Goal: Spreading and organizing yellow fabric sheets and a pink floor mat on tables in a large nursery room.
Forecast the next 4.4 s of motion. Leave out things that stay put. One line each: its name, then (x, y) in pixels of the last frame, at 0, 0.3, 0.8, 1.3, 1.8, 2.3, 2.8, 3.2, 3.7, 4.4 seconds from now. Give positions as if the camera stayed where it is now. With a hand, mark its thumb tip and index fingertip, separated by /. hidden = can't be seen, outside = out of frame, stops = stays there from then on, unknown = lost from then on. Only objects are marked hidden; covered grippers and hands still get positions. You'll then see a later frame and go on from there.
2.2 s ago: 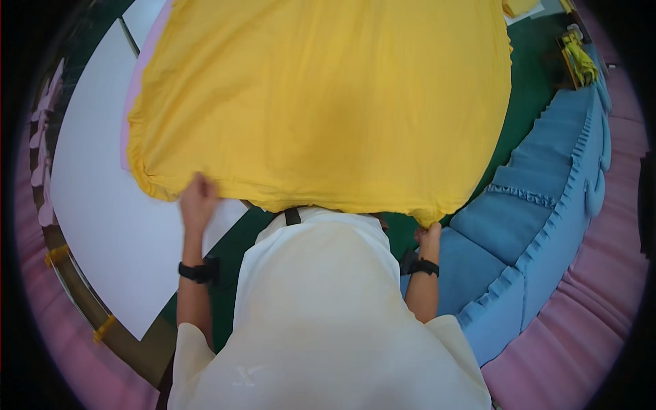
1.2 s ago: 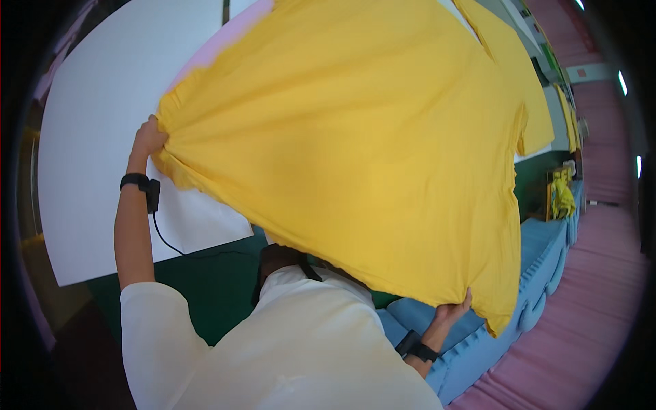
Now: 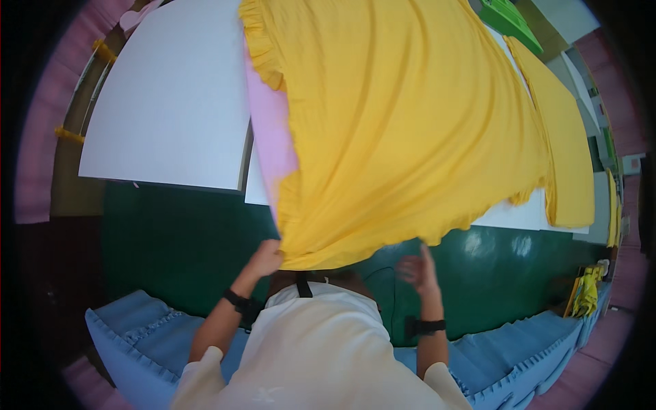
yellow ruffled sheet: (395, 102) (407, 110) (396, 98) (392, 104) (373, 114) (379, 117) (377, 126) (379, 125) (344, 105) (330, 113)
pink floor mat: (272, 138) (300, 145) (304, 149) (298, 150) (252, 49) (252, 89) (255, 128) (249, 127) (205, 37) (243, 69)
left hand: (279, 253)/(286, 250) (319, 269)/(322, 265) (289, 87)/(295, 89) (311, 69)/(317, 72) (264, 96)/(263, 99) (256, 126)/(264, 123) (275, 172)/(268, 161) (247, 76)/(240, 71) (217, 98)/(222, 90) (186, 99)/(176, 93)
right hand: (425, 244)/(405, 256) (366, 251)/(362, 253) (379, 284)/(379, 273) (372, 285)/(376, 273) (339, 271)/(337, 262) (375, 305)/(385, 294) (406, 306)/(403, 297) (396, 329)/(387, 321) (351, 240)/(337, 235) (392, 307)/(390, 304)

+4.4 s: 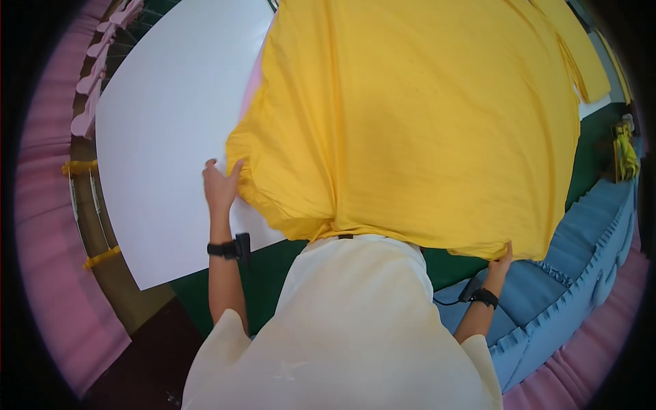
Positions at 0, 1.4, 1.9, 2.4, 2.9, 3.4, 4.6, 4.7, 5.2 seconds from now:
yellow ruffled sheet: (405, 97) (406, 84) (406, 65) (416, 51) (482, 47) (468, 43) (460, 47) (467, 53) (466, 47)
left hand: (232, 159)/(213, 159) (242, 177)/(228, 177) (204, 162)/(207, 147) (212, 188)/(214, 176) (358, 167)/(368, 153) (376, 148)/(364, 133) (402, 186)/(401, 187) (360, 205)/(348, 204) (360, 184)/(350, 171)
right hand: (509, 239)/(504, 236) (500, 231)/(497, 225) (504, 224)/(503, 211) (540, 176)/(539, 163) (560, 127)/(556, 115) (539, 135)/(529, 134) (514, 140)/(509, 130) (521, 142)/(516, 132) (516, 145)/(497, 144)

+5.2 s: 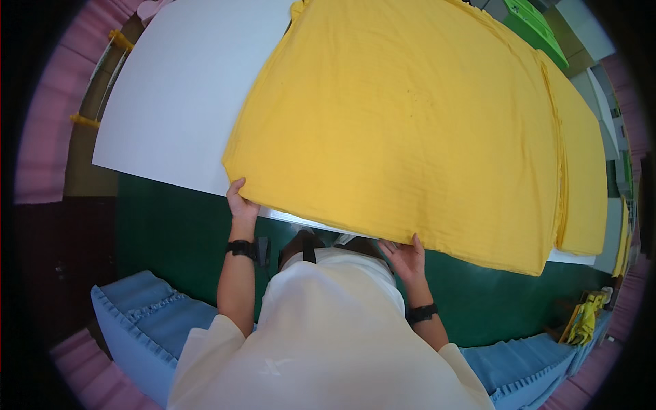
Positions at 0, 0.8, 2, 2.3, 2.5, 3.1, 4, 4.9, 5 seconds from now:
yellow ruffled sheet: (410, 113) (412, 110) (415, 108) (437, 130) (450, 137) (468, 149) (458, 145) (355, 101) (358, 93)
left hand: (243, 176)/(248, 164) (269, 147)/(262, 144) (308, 176)/(310, 146) (324, 217)/(338, 189) (322, 215)/(335, 192) (322, 173)/(323, 158) (384, 236)/(387, 229) (284, 217)/(283, 213) (276, 211)/(275, 205)
right hand: (417, 232)/(400, 223) (416, 231)/(405, 223) (409, 238)/(399, 234) (475, 274)/(473, 274) (510, 265)/(510, 269) (459, 250)/(461, 245) (468, 258)/(463, 246) (335, 228)/(327, 232) (373, 222)/(364, 226)

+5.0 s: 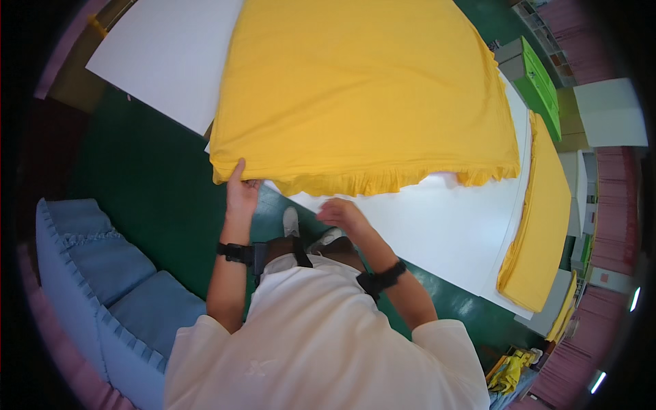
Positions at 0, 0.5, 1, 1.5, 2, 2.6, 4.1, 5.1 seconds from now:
yellow ruffled sheet: (364, 77) (363, 64) (365, 59) (371, 59) (384, 61) (399, 66) (420, 81) (390, 73)
pink floor mat: (447, 178) (434, 164) (429, 161) (430, 158) hidden hidden hidden hidden
left hand: (242, 157)/(243, 152) (234, 145)/(235, 149) (278, 118)/(279, 126) (281, 111)/(278, 119) (276, 110)/(276, 107) (268, 156)/(262, 163) (324, 151)/(326, 153) (317, 105)/(313, 103)
right hand: (333, 200)/(322, 202) (354, 135)/(351, 129) (336, 146)/(332, 137) (399, 137)/(391, 140) (395, 149)/(391, 143) (432, 145)/(432, 147) (419, 148)/(421, 137) (422, 153)/(399, 159)

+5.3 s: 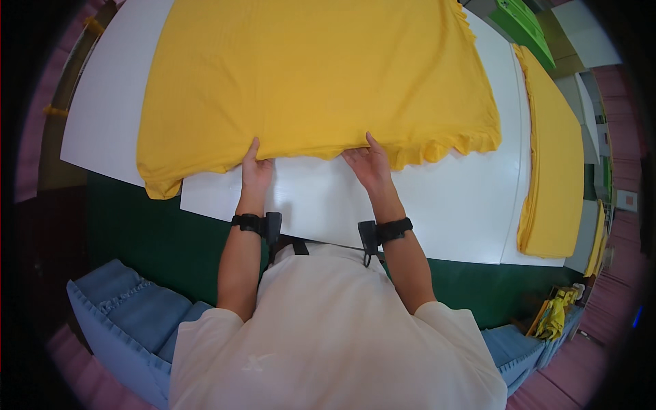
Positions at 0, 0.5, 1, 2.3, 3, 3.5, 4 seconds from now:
yellow ruffled sheet: (313, 61) (293, 64) (292, 59) (352, 83) (383, 83) (379, 82) (372, 83)
left hand: (254, 136)/(256, 131) (208, 167)/(214, 166) (211, 145)/(216, 143) (319, 187)/(312, 187) (363, 166)/(365, 169) (356, 153)/(358, 151) (353, 162)/(355, 158)
right hand: (369, 132)/(352, 131) (378, 140)/(373, 149) (386, 126)/(386, 130) (427, 168)/(426, 170) (424, 182)/(424, 172) (454, 168)/(464, 168) (458, 187)/(455, 187)

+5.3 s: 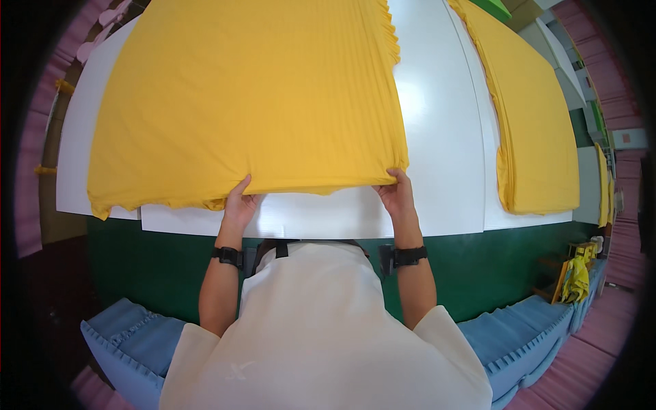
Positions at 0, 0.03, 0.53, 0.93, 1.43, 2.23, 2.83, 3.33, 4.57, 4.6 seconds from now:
yellow ruffled sheet: (256, 87) (255, 87) (263, 97) (267, 97) (254, 115) (255, 109) (270, 91) (288, 87) (291, 93) (290, 93)
left hand: (247, 173)/(250, 168) (247, 174)/(250, 170) (192, 223)/(200, 223) (207, 216)/(208, 206) (216, 238)/(211, 235) (210, 230)/(216, 227) (205, 213)/(213, 212) (213, 220)/(219, 222) (218, 206)/(229, 204) (219, 207)/(230, 208)
right hand: (393, 164)/(382, 157) (389, 166)/(382, 159) (413, 206)/(408, 196) (423, 217)/(419, 207) (426, 194)/(435, 199) (445, 165)/(439, 179) (430, 178)/(431, 190) (411, 212)/(403, 221) (384, 205)/(377, 196) (385, 205)/(377, 197)

